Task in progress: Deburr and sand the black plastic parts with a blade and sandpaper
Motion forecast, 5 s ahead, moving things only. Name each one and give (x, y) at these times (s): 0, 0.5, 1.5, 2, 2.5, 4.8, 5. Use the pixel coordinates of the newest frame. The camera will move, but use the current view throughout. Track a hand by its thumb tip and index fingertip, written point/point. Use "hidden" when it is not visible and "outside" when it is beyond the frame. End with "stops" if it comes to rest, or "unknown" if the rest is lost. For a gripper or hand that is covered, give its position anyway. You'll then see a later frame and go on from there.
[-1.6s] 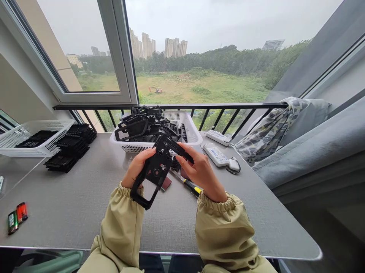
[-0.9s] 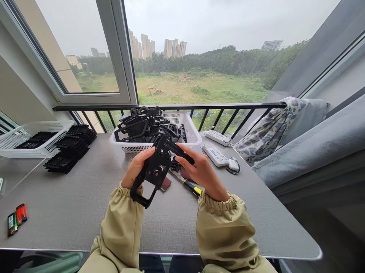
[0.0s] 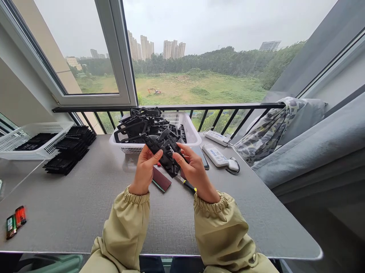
black plastic bezel with round holes: (163, 154) (164, 149) (155, 135) (155, 136) (157, 149) hidden (162, 162)
black caliper: (178, 149) (177, 148) (187, 144) (187, 144) (185, 146) (183, 146) (191, 146)
left hand: (164, 151)/(158, 145) (149, 140)/(165, 144) (169, 158)/(162, 148) (169, 157)/(162, 147) (158, 155)/(157, 150) unknown
right hand: (173, 154)/(172, 144) (178, 153)/(174, 141) (186, 151)/(186, 141) (185, 151)/(184, 140) (184, 152)/(182, 143) (181, 149)/(178, 138) (191, 145)/(183, 136)

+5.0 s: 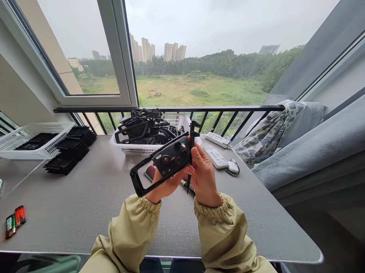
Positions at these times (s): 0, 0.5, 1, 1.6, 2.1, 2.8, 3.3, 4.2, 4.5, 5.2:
black plastic bezel with round holes: (163, 163) (170, 175) (166, 155) (165, 153) (163, 154) (138, 154) (141, 153) (153, 154) (158, 156) (152, 160)
black caliper: (192, 148) (190, 147) (189, 145) (188, 145) (186, 146) (159, 176) (170, 186) stops
small red deburring tool: hidden hidden hidden hidden hidden hidden (155, 164) (178, 148) (167, 155) (159, 153)
left hand: (192, 170)/(188, 166) (162, 155)/(174, 162) (166, 152)/(164, 147) (166, 153)/(164, 145) (164, 151)/(162, 146) (124, 143)/(128, 143) (133, 142)/(134, 142) (150, 143)/(151, 143) (161, 148)/(162, 147) (161, 153)/(156, 150)
right hand: (191, 147)/(184, 137) (192, 152)/(187, 141) (185, 152)/(186, 141) (184, 153)/(185, 141) (182, 152)/(182, 141) (163, 179)/(160, 175) (152, 166)/(154, 162) (176, 146)/(175, 146) (169, 156)/(171, 154) (163, 155)/(162, 154)

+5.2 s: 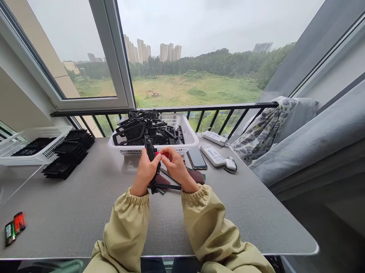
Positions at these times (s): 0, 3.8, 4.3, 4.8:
small red deburring tool: (157, 154) (163, 167) stops
right hand: (161, 155)/(161, 154) (190, 156)/(193, 154) (196, 159)/(199, 156) (197, 158)/(196, 155)

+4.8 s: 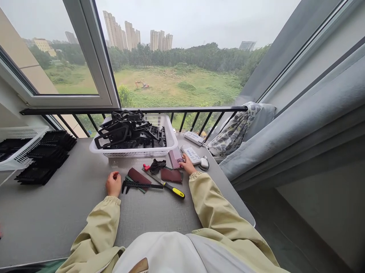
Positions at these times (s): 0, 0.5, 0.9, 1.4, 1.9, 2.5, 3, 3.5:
left hand: (118, 175)/(118, 174) (119, 175)/(120, 174) (119, 175)/(121, 174) (121, 171)/(119, 169) (121, 171)/(119, 170) (120, 176)/(122, 175) (120, 175)/(122, 175) (122, 168)/(125, 165)

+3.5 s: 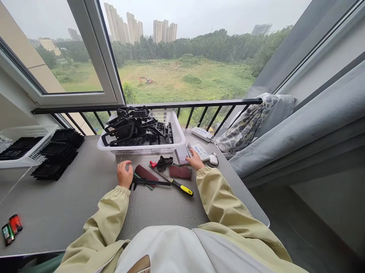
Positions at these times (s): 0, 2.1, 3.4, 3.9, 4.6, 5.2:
smartphone: (183, 154) (184, 151) (184, 151) (182, 151) (187, 144) (187, 147)
black plastic bezel with smooth rim: hidden hidden (149, 192) (143, 186) (139, 183) (135, 180)
left hand: (129, 164)/(131, 162) (143, 138)/(146, 133) (150, 178)/(153, 176) (143, 173)/(147, 172) (138, 171)/(142, 166) (130, 167)/(139, 164)
right hand: (184, 150)/(184, 147) (142, 129)/(143, 128) (176, 160)/(180, 152) (177, 160)/(186, 152) (180, 158)/(192, 152) (179, 157)/(191, 151)

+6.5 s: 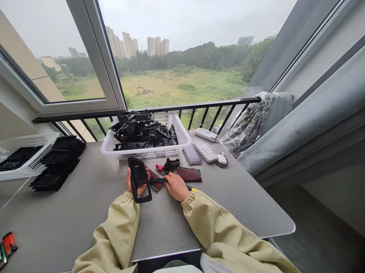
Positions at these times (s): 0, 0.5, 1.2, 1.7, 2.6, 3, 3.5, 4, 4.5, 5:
black caliper: (158, 180) (165, 170) (166, 176) (164, 179) (161, 185) (161, 188) (161, 189) (160, 189) (160, 191) (161, 201)
black plastic bezel with smooth rim: (140, 180) (138, 180) (142, 186) (145, 185) (151, 189) (150, 189) (150, 189) (150, 188) (147, 187) (145, 186)
left hand: (130, 167)/(144, 164) (129, 167)/(142, 166) (138, 171)/(149, 173) (133, 172)/(149, 174) (143, 173)/(156, 177) (140, 176)/(152, 175) (141, 177)/(152, 174) (141, 176)/(152, 175) (136, 172)/(148, 172) (133, 172)/(146, 172)
right hand: (167, 182)/(163, 179) (176, 175)/(176, 173) (167, 178)/(173, 185) (169, 183)/(164, 177) (170, 189)/(164, 181) (171, 189)/(168, 184) (171, 191)/(165, 182) (171, 190)/(165, 182) (168, 194)/(165, 186) (165, 199)/(178, 202)

